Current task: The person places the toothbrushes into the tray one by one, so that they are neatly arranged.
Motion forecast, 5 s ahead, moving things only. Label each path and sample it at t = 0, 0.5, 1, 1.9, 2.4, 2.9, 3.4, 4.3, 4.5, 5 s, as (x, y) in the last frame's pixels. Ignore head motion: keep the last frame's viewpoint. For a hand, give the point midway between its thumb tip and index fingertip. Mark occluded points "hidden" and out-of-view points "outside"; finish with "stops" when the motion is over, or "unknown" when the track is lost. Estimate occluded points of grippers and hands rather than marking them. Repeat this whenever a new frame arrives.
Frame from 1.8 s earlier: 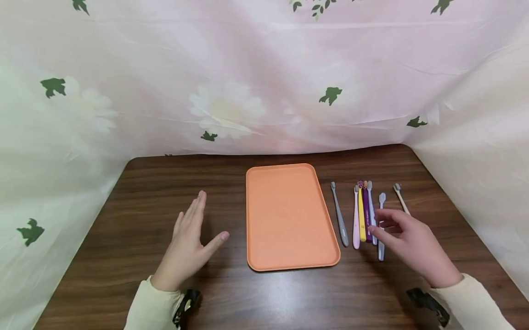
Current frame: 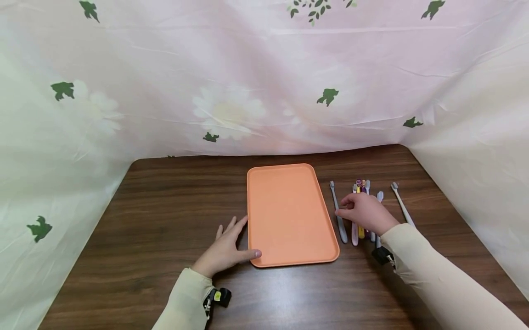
dark gray toothbrush: (338, 212) (338, 212) (335, 211) (334, 211) (327, 212) (314, 214) (303, 213) (282, 213) (278, 212) (270, 213)
right hand: (344, 211) (340, 212) (339, 212) (337, 212) (329, 213) (318, 214) (308, 215) (286, 213) (282, 213) (273, 212)

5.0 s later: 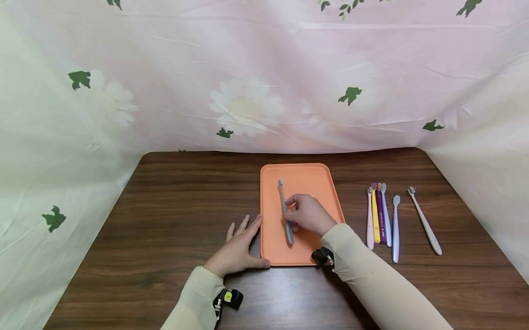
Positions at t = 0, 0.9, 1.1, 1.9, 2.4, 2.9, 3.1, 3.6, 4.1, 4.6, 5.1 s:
dark gray toothbrush: (285, 213) (272, 214) (270, 213) (266, 211) stops
right hand: (287, 212) (274, 215) (272, 214) (268, 211) (268, 212) (272, 211) (275, 211) (290, 211) (306, 212) (318, 214) (333, 214)

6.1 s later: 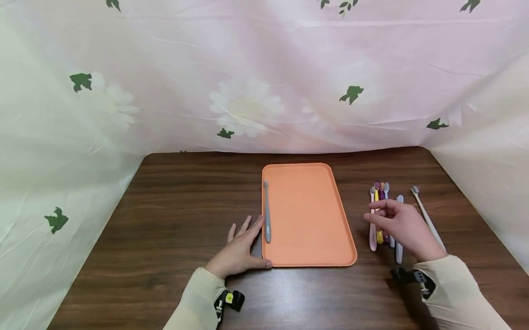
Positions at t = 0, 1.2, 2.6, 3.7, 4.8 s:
pale gray toothbrush: (429, 220) (429, 220) (428, 220) (410, 215) (377, 213)
right hand: (373, 212) (413, 211) (434, 216) (414, 211) (381, 210)

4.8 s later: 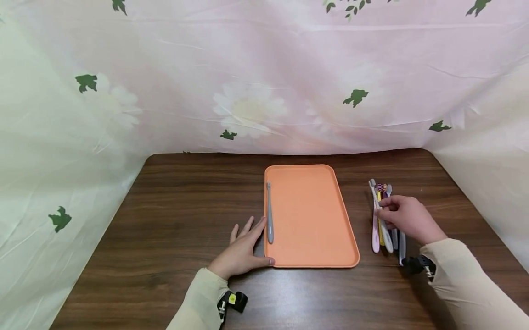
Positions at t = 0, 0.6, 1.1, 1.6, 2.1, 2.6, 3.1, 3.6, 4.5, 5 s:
pale gray toothbrush: (380, 215) (361, 214) (348, 212) (331, 213) (321, 215) (309, 213) (295, 211) (286, 210) (279, 211) (278, 212)
right hand: (384, 212) (364, 210) (350, 208) (334, 208) (323, 210) (311, 209) (297, 207) (288, 207) (280, 208) (279, 208)

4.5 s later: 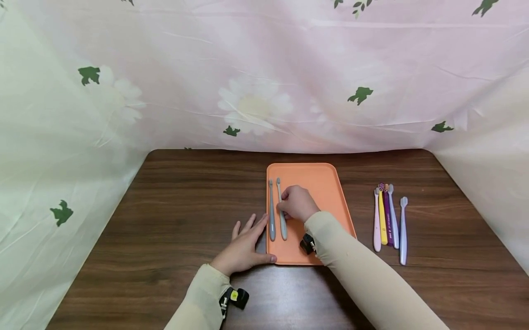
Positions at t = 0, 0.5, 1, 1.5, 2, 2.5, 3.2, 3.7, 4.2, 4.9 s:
right hand: (283, 205) (282, 206) (288, 207) (303, 208) (312, 211) (328, 212) (357, 214) (383, 216) (400, 219) (410, 225)

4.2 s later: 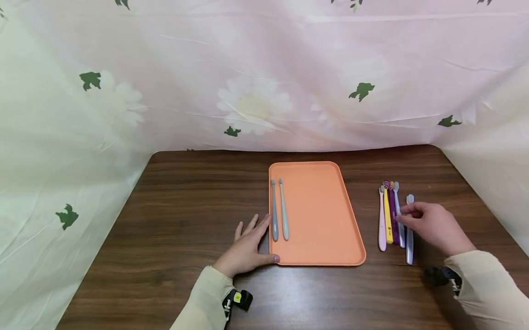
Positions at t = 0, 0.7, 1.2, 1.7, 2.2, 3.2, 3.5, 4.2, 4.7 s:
light lavender-blue toothbrush: (410, 229) (412, 229) (412, 229) (413, 223) (407, 222) (413, 229) (410, 224) (379, 214) (358, 210)
right hand: (406, 217) (416, 224) (418, 224) (418, 218) (411, 218) (416, 223) (414, 219) (380, 209) (361, 204)

